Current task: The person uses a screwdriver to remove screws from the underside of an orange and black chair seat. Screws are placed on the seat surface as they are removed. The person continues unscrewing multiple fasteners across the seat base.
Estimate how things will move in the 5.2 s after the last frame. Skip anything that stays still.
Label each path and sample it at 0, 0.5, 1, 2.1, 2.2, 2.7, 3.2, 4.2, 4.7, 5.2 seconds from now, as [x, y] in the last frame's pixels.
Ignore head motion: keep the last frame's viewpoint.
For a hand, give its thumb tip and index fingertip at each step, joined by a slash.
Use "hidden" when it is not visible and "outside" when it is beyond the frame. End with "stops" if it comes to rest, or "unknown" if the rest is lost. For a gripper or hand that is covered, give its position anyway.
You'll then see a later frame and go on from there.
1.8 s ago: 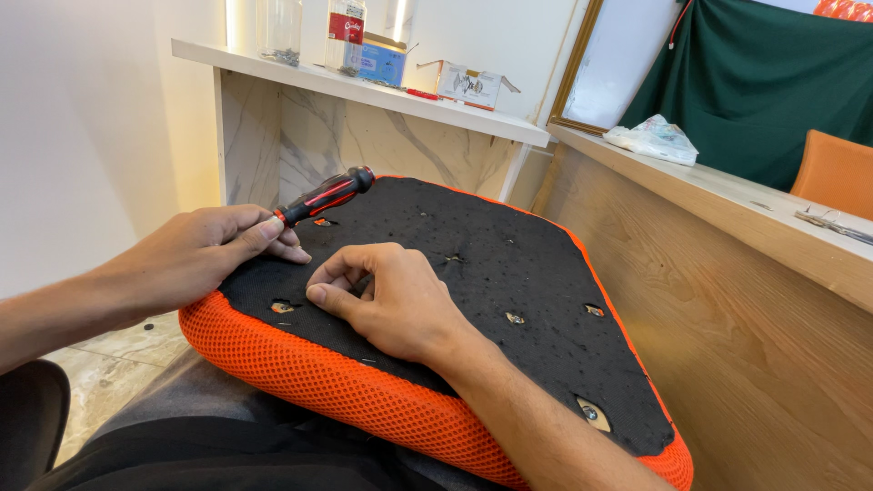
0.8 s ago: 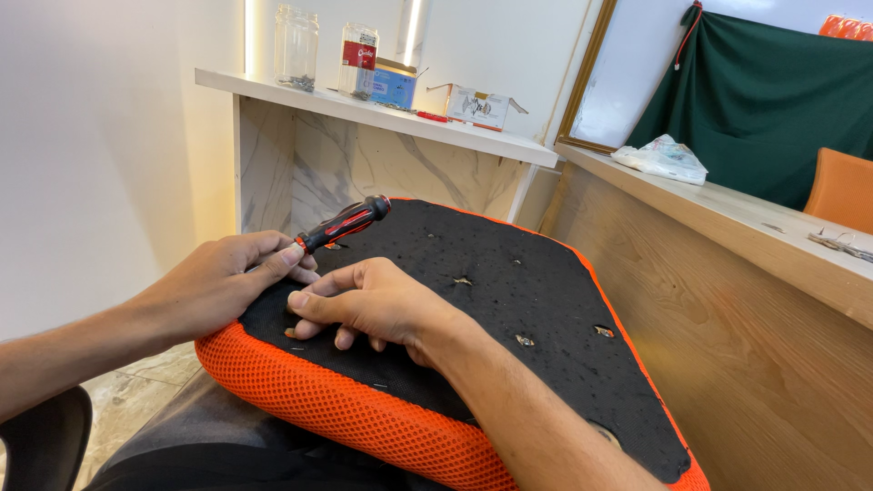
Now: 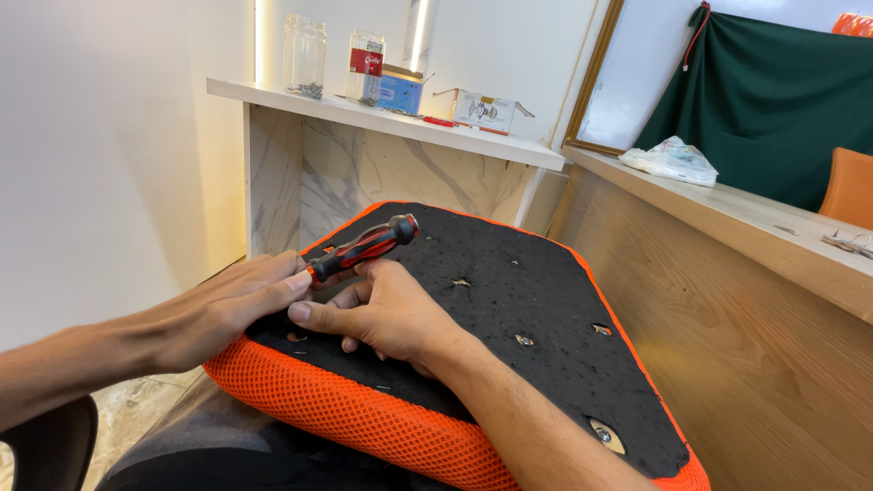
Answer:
red and black screwdriver: [323, 267] [323, 260] [338, 264] [389, 233] [371, 222] [319, 180] [318, 179] [328, 189] stops
left hand: [301, 272]/[279, 310] [314, 331]/[317, 296] [318, 333]/[313, 306] [323, 333]/[323, 322] [322, 336]/[320, 326] [315, 337]/[262, 329] [321, 333]/[281, 337] [316, 333]/[328, 326] [313, 330]/[328, 325] [315, 322]/[320, 326]
right hand: [293, 313]/[314, 284] [298, 306]/[322, 287] [365, 237]/[346, 243] [414, 182]/[424, 168] [386, 167]/[406, 147] [295, 148]/[357, 38] [286, 144]/[338, 21] [298, 152]/[354, 40] [281, 163]/[355, 33] [291, 157]/[355, 41]

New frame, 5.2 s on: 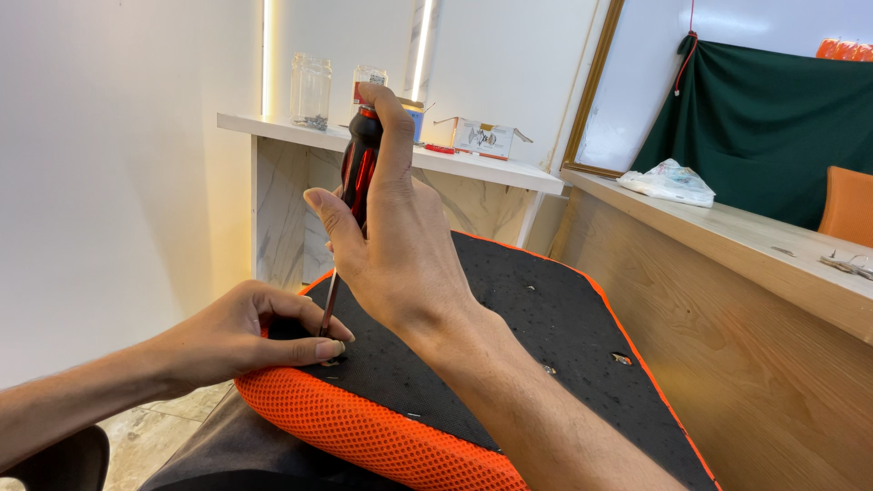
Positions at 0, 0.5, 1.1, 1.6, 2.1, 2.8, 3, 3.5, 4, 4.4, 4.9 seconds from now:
red and black screwdriver: [348, 221] [363, 227] [358, 225] [349, 222] [362, 224] [337, 237] [342, 242] [380, 214] [367, 228] [355, 225] [353, 228]
small dark metal screw: hidden hidden hidden hidden hidden [317, 340] [320, 333] [326, 317] [336, 343] stops
left hand: [335, 347]/[338, 350] [337, 352]/[345, 329] [338, 355]/[342, 339] [341, 351]/[348, 339] [338, 351]/[352, 340] [323, 343]/[346, 314] [321, 346]/[344, 320] [335, 344]/[350, 319] [335, 356]/[355, 323] [347, 356]/[361, 330] [348, 354]/[362, 333]
right hand: [315, 194]/[375, 90] [333, 190]/[388, 102] [328, 191]/[381, 99] [325, 210]/[360, 105] [333, 208]/[366, 94] [304, 240]/[338, 121] [313, 235]/[353, 135] [366, 190]/[436, 82] [349, 207]/[405, 87] [331, 207]/[372, 80] [329, 213]/[366, 91]

